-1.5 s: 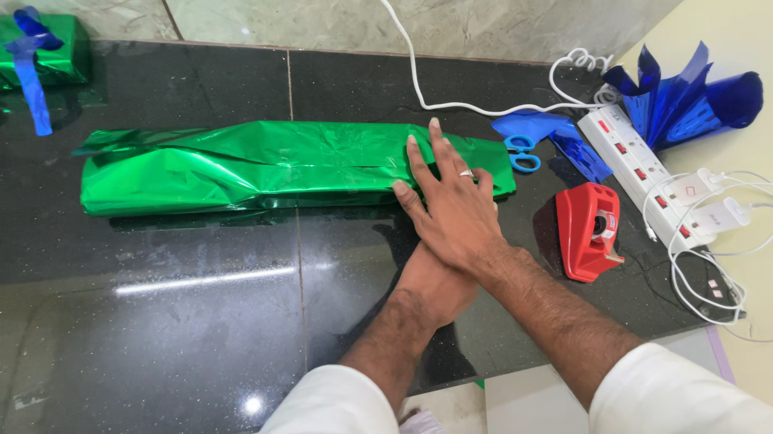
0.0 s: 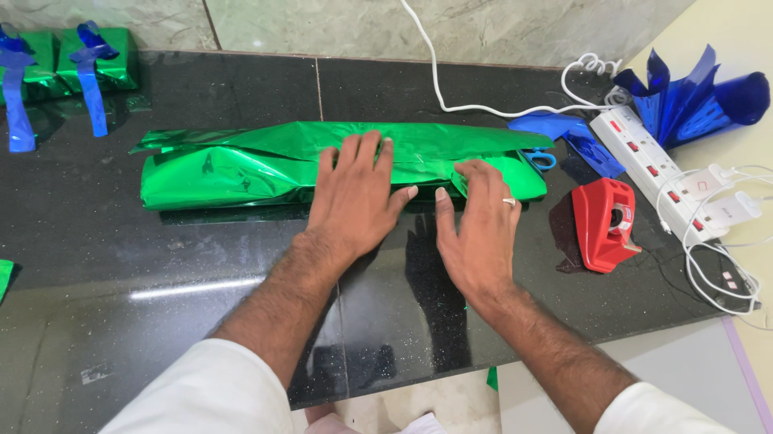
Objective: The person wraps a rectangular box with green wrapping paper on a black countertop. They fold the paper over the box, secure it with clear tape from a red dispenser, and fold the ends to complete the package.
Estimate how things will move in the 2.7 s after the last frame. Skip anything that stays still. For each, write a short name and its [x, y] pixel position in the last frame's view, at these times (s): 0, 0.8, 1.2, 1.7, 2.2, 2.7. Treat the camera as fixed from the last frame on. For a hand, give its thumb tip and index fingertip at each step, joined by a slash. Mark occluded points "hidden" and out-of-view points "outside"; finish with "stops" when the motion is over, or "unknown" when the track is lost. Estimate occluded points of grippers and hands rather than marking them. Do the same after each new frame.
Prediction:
long box wrapped in green foil paper: [342, 165] [385, 236] [386, 222] [416, 128] [421, 121] [422, 124]
left hand: [407, 198]/[383, 139] [383, 172]/[359, 165] [367, 157]/[361, 165] [395, 7]/outside [416, 31]/outside [440, 65]/outside
right hand: [440, 197]/[461, 170] [434, 173]/[442, 167] [422, 166]/[430, 155] [467, 37]/outside [474, 40]/[495, 15] [482, 56]/[473, 31]

